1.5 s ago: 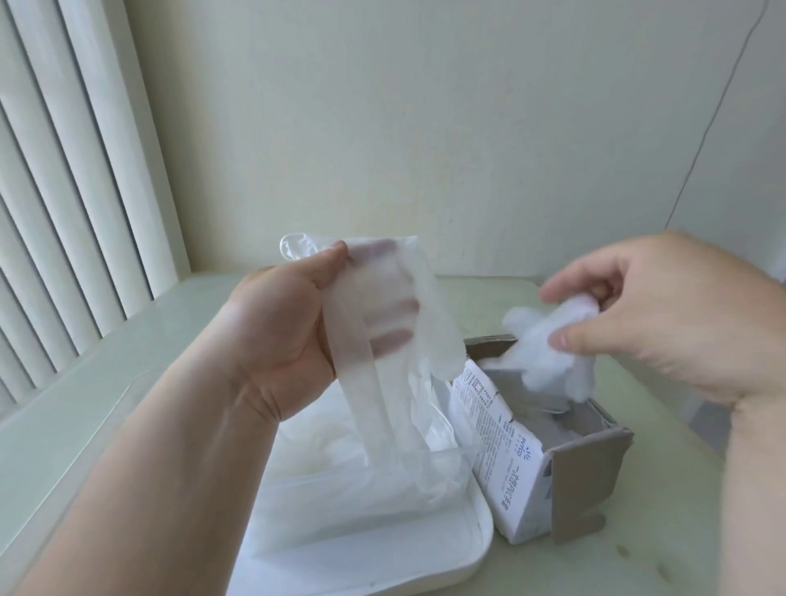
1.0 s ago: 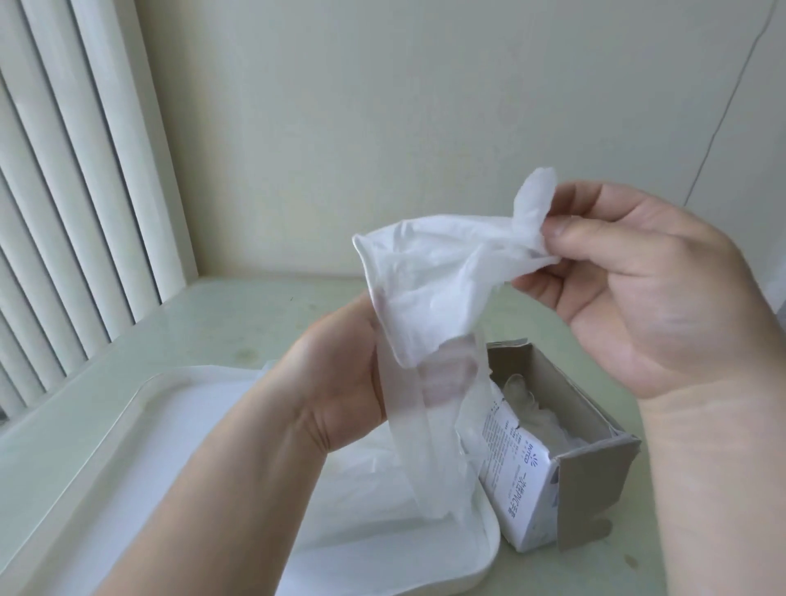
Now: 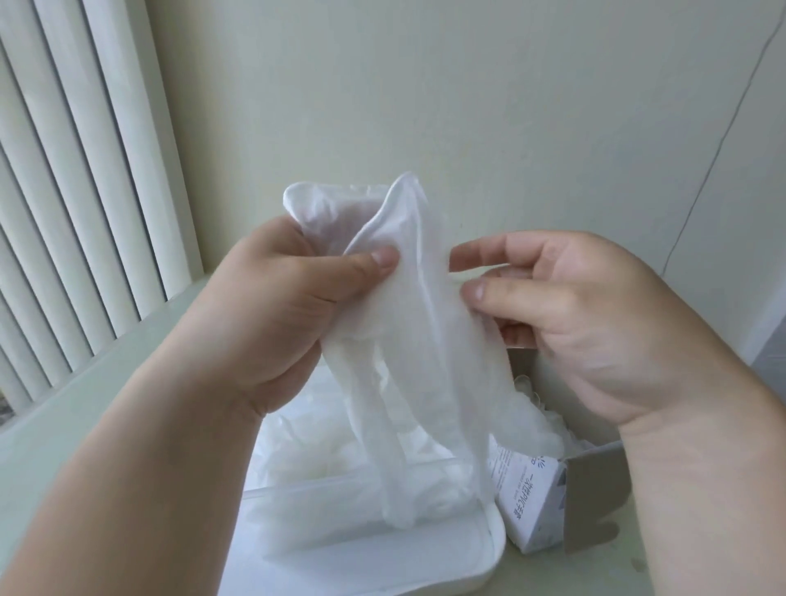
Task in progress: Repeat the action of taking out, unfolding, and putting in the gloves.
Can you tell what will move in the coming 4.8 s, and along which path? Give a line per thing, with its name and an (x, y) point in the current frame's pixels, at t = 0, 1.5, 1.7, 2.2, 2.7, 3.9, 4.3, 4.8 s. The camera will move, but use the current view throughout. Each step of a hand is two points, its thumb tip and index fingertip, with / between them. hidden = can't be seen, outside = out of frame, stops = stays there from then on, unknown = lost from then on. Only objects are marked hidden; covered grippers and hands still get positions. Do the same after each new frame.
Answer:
translucent white disposable glove: (356, 369) (345, 352) (353, 342) (373, 402) (367, 401) (366, 338) (362, 425) (372, 452)
translucent white disposable glove: (430, 338) (480, 347) (544, 305) (421, 409) (425, 380) (395, 338) (376, 429) (379, 454)
left hand: (406, 273)/(419, 237) (321, 240)/(350, 249) (326, 235)/(359, 245) (430, 293)/(441, 297) (414, 288)/(437, 272) (328, 326)/(337, 337) (338, 408)/(330, 374) (313, 455)/(363, 439)
right hand: (455, 295)/(445, 274) (507, 251)/(466, 255) (558, 217)/(538, 228) (477, 213)/(390, 265) (446, 306)/(458, 255) (461, 324)/(463, 326) (459, 348)/(461, 352) (420, 437)/(417, 461)

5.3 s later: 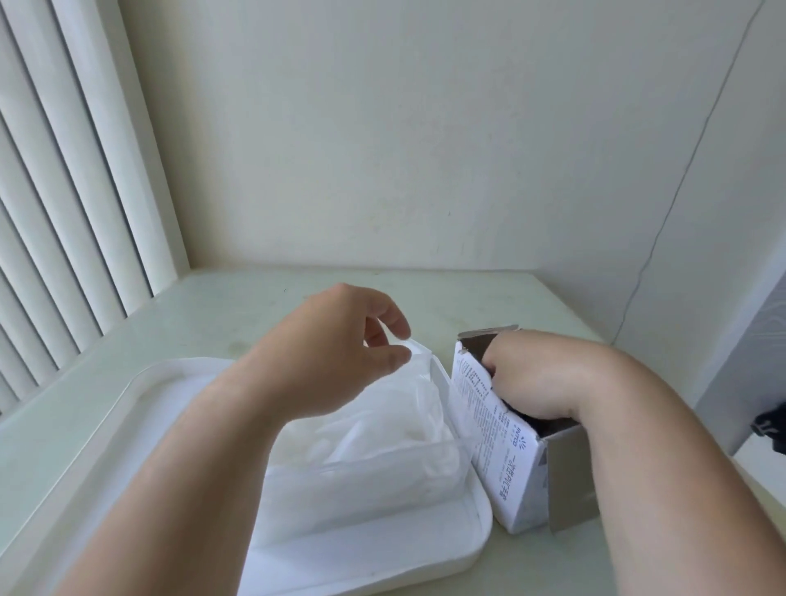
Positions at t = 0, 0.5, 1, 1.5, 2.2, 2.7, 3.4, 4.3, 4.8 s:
translucent white disposable glove: hidden (520, 382) (510, 327) (403, 297) (461, 264) (419, 346) (431, 335) (377, 338) (381, 357)
translucent white disposable glove: hidden hidden hidden hidden hidden hidden hidden (521, 370) (575, 304)
left hand: (410, 345)/(411, 336) (421, 346)/(421, 339) (480, 343)/(465, 291) (377, 268)/(412, 290) (267, 235)/(284, 246) (417, 283)/(426, 268) (407, 266)/(442, 306) (347, 234)/(403, 246) (362, 257)/(405, 260)
right hand: (522, 380)/(516, 398) (521, 357)/(513, 358) (525, 210)/(506, 208) (520, 186)/(493, 248) (502, 250)/(479, 208) (456, 295)/(450, 220) (463, 231)/(411, 231) (506, 362)/(540, 375) (643, 188)/(611, 226)

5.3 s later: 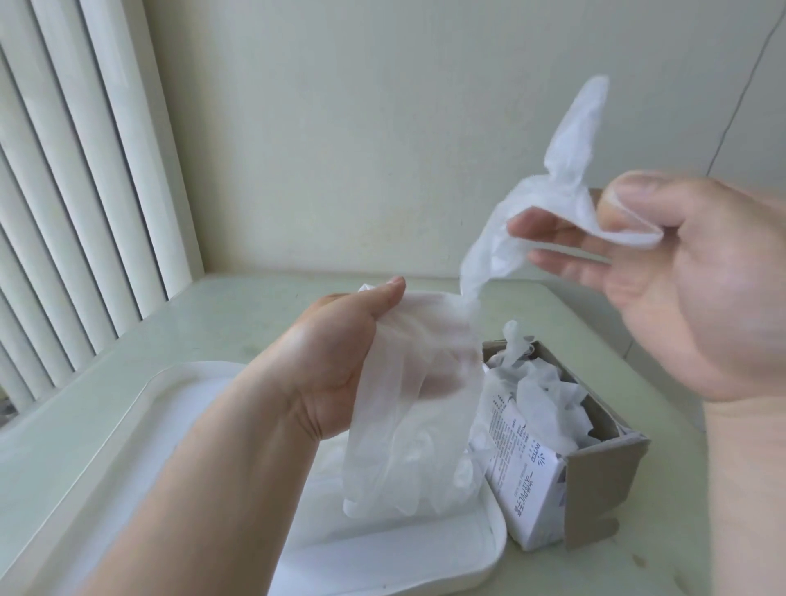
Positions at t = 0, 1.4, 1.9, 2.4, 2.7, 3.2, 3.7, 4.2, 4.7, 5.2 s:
translucent white disposable glove: (415, 399) (395, 326) (353, 256) (356, 385) (355, 393) (398, 365) (400, 395) (388, 402) (389, 411) (387, 424)
translucent white disposable glove: (540, 203) (481, 339) (421, 373) (440, 360) (431, 363) (561, 320) (461, 388) (449, 389) (450, 386) (437, 406)
left hand: (406, 282)/(455, 315) (384, 245)/(415, 257) (414, 262)/(429, 259) (416, 277)/(428, 268) (426, 278)/(441, 271) (358, 251)/(410, 262) (457, 275)/(498, 312) (403, 245)/(425, 300) (449, 294)/(464, 288) (445, 279)/(470, 254)
right hand: (597, 197)/(620, 244) (537, 207)/(540, 231) (461, 242)/(473, 261) (480, 277)/(476, 273) (473, 257)/(463, 256) (567, 191)/(544, 214) (475, 226)/(486, 284) (464, 288)/(463, 291) (468, 253)/(496, 260) (455, 303)/(441, 296)

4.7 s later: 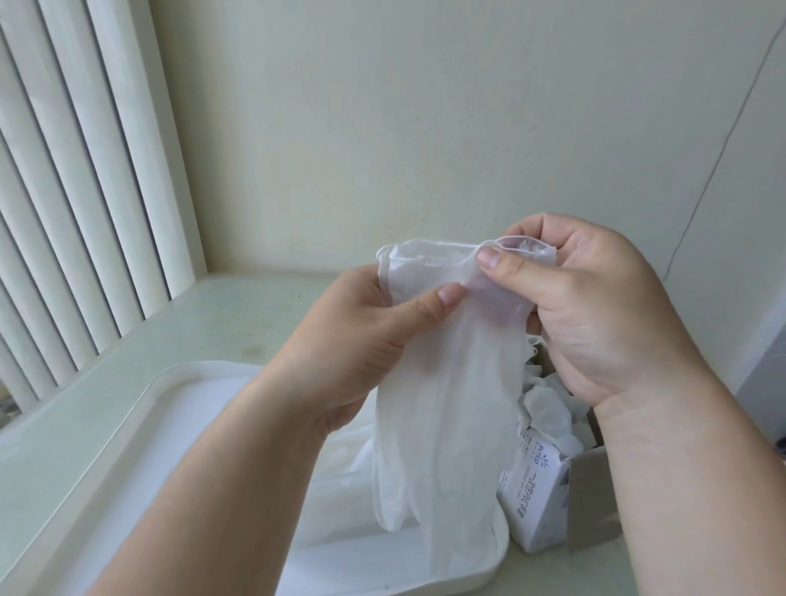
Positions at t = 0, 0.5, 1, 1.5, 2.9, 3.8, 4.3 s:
translucent white disposable glove: (393, 412) (391, 425) (391, 312) (372, 430) (407, 452) hidden hidden
translucent white disposable glove: (454, 387) (442, 407) (401, 298) (382, 430) (417, 447) stops
translucent white disposable glove: hidden hidden hidden hidden (488, 406) (524, 258) (412, 338)
left hand: (453, 295)/(468, 290) (450, 280)/(475, 256) (348, 325)/(362, 330) (355, 425)/(351, 400) (395, 422)/(368, 437) (504, 381)/(502, 324) (405, 258)/(382, 227)
right hand: (473, 255)/(501, 263) (459, 305)/(445, 298) (502, 243)/(492, 244) (452, 372)/(466, 356) (520, 395)/(509, 396) (557, 221)/(514, 230) (553, 298)/(511, 278)

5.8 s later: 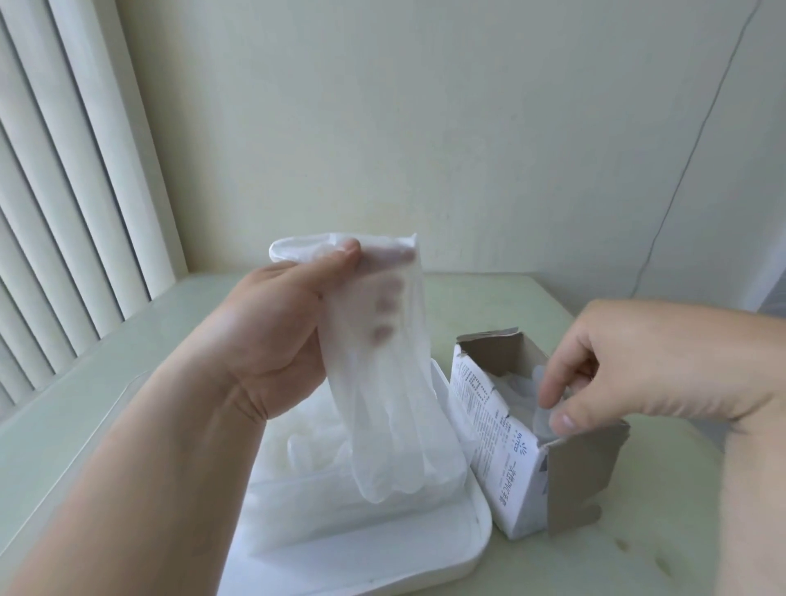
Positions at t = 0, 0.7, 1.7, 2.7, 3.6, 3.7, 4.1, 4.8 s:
translucent white disposable glove: (381, 362) (389, 365) (425, 397) (363, 259) (373, 359) (381, 364) (357, 377) (374, 382)
translucent white disposable glove: (543, 406) (540, 402) (445, 201) (452, 351) (545, 299) (530, 304) (439, 350) (468, 366)
left hand: (353, 252)/(393, 260) (361, 257)/(402, 266) (427, 296)/(451, 309) (422, 332)/(436, 286) (356, 276)/(388, 270) (366, 268)/(401, 276) (402, 300)/(424, 293) (373, 275)/(410, 295)
right hand: (534, 436)/(532, 414) (546, 424)/(519, 390) (553, 177)/(530, 168) (441, 276)/(436, 278) (563, 243)/(527, 213) (532, 254)/(495, 221) (466, 301)/(442, 283) (468, 258)/(433, 273)

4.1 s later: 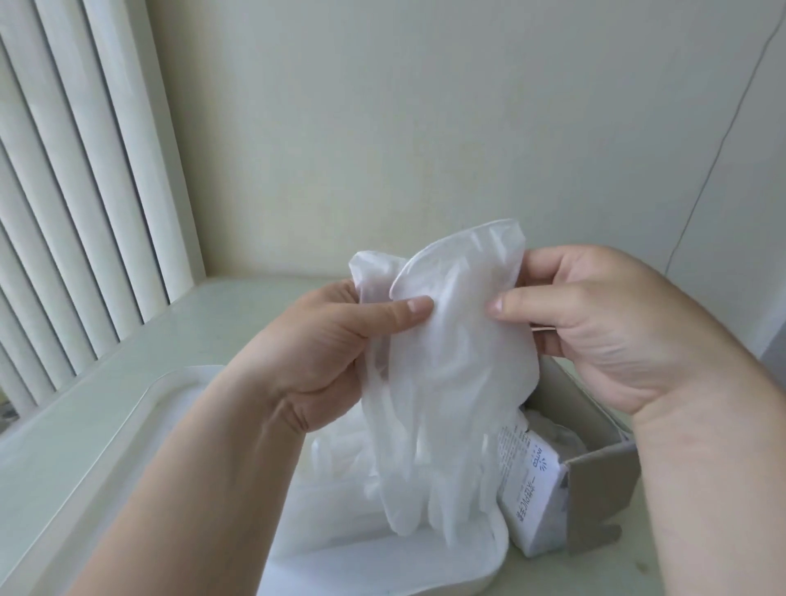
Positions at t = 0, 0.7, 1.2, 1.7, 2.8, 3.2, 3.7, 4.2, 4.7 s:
translucent white disposable glove: (378, 387) (394, 392) (410, 405) (398, 407) (363, 419) (363, 449) (360, 463) (397, 441) (397, 441)
translucent white disposable glove: (461, 362) (489, 380) (471, 380) (447, 395) (382, 413) (369, 442) (362, 463) (403, 441) (403, 441)
left hand: (425, 312)/(446, 305) (395, 286)/(430, 306) (416, 258)/(483, 308) (434, 290)/(462, 277) (350, 404)/(349, 394) (321, 456)/(342, 409) (329, 479)/(350, 458) (445, 341)/(458, 344) (465, 359)/(489, 357)
right hand: (487, 315)/(464, 297) (492, 273)/(457, 286) (485, 273)/(459, 293) (466, 309)/(473, 214) (458, 383)/(459, 355) (396, 388)/(370, 376) (396, 448)/(381, 454) (556, 404)/(532, 433) (529, 410)/(524, 406)

